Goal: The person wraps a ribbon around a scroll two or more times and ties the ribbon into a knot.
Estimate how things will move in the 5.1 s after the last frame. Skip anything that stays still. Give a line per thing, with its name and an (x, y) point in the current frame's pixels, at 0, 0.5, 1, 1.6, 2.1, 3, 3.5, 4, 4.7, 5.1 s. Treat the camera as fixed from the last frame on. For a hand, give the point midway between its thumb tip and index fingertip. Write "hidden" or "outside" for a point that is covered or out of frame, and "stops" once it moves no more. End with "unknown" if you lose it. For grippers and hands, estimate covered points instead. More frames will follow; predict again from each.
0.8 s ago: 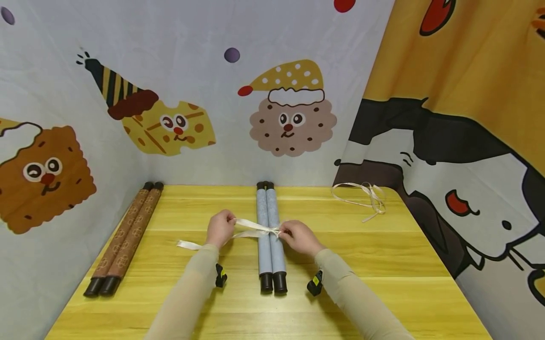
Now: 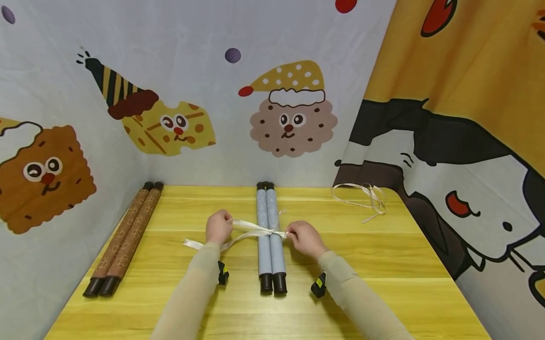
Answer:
wide white ribbon: (260, 230) (260, 229) (254, 229) (254, 229) (254, 229) (261, 227) (259, 227) (266, 227) (238, 248) (235, 254)
left hand: (232, 222) (231, 214) (226, 211) (230, 217) (236, 222) (239, 224) (248, 219) (265, 216) (278, 222) (276, 224)
right hand: (289, 236) (287, 229) (270, 227) (265, 233) (264, 242) (272, 239) (271, 240) (281, 221) (307, 220) (317, 224)

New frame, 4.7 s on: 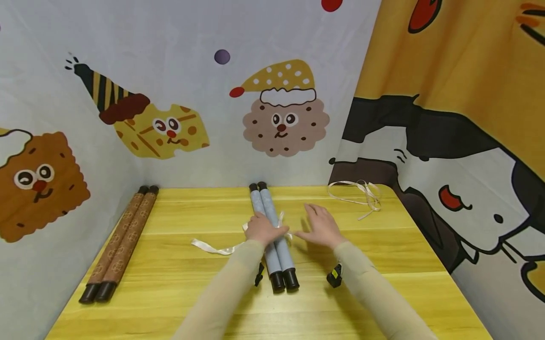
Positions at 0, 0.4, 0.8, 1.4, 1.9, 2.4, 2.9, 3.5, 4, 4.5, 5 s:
light blue scroll: (272, 236) (271, 236) (262, 236) (199, 225) (165, 233) (156, 238) stops
wide white ribbon: (232, 248) (229, 255) (271, 225) (205, 218) (173, 224) (164, 230) (164, 231) (148, 240) stops
left hand: (273, 221) (271, 224) (264, 223) (200, 214) (168, 229) (161, 235) (162, 237) (167, 229) (178, 227) (192, 221) (219, 219)
right hand: (302, 219) (312, 222) (320, 221) (335, 219) (357, 213) unknown

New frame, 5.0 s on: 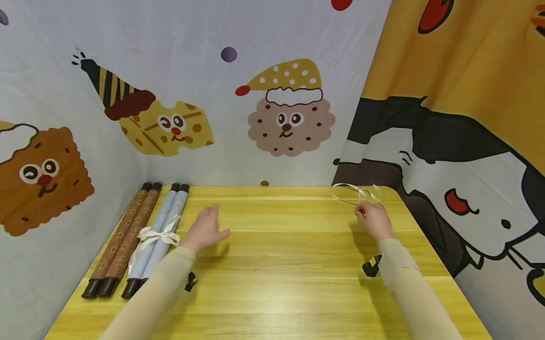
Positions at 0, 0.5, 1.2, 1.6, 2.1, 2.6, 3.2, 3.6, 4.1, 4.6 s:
thin cream ribbon: (362, 195) (362, 202) (344, 213) (343, 213) (342, 214) (328, 215) (319, 219) (315, 216) (315, 226) (310, 230)
left hand: (223, 218) (255, 224) (289, 228) (286, 230) (280, 226) (260, 219) (225, 209) (218, 209) (215, 222) (209, 224)
right hand: (359, 213) (333, 214) (292, 227) (287, 229) (293, 230) (312, 228) (341, 224) (354, 221) (352, 229) (349, 232)

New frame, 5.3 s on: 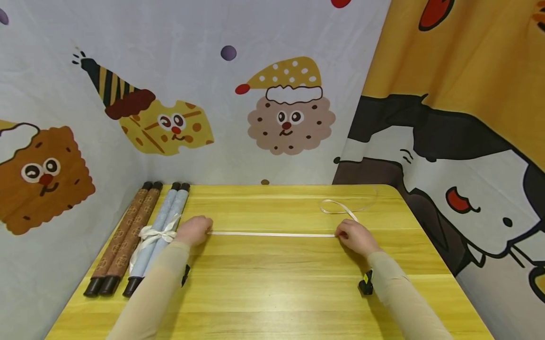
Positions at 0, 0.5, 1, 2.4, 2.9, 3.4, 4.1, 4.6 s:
brown patterned scroll: (127, 237) (127, 237) (127, 237) (128, 237) (136, 215) (198, 217) (232, 223) (251, 227)
left hand: (208, 232) (185, 212) (136, 218) (126, 247) (134, 215) (197, 215) (229, 227) (250, 228)

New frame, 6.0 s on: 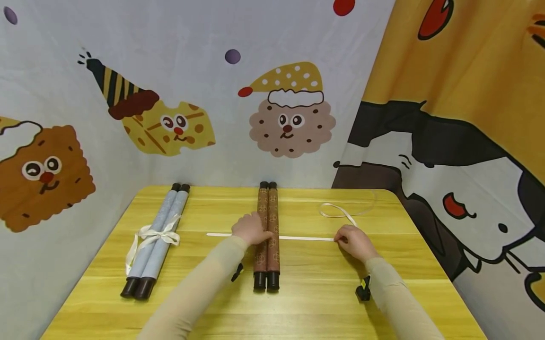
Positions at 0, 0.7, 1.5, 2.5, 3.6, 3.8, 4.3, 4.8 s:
thin cream ribbon: (305, 239) (304, 238) (305, 238) (304, 238) (287, 236) stops
left hand: (264, 226) (222, 225) (208, 234) (204, 234) (153, 216) (153, 219) (186, 217) (225, 234)

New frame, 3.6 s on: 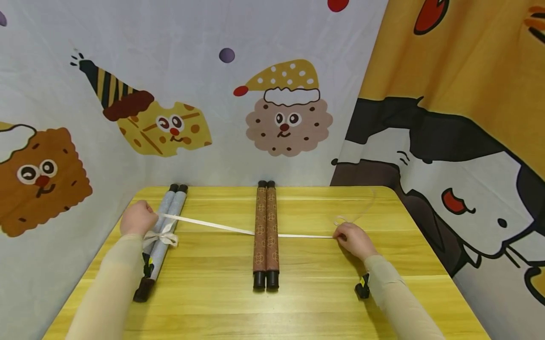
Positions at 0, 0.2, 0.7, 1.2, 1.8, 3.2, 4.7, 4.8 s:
left hand: (151, 217) (151, 220) (184, 218) (223, 234) (217, 230) (166, 217) (218, 233) (220, 233)

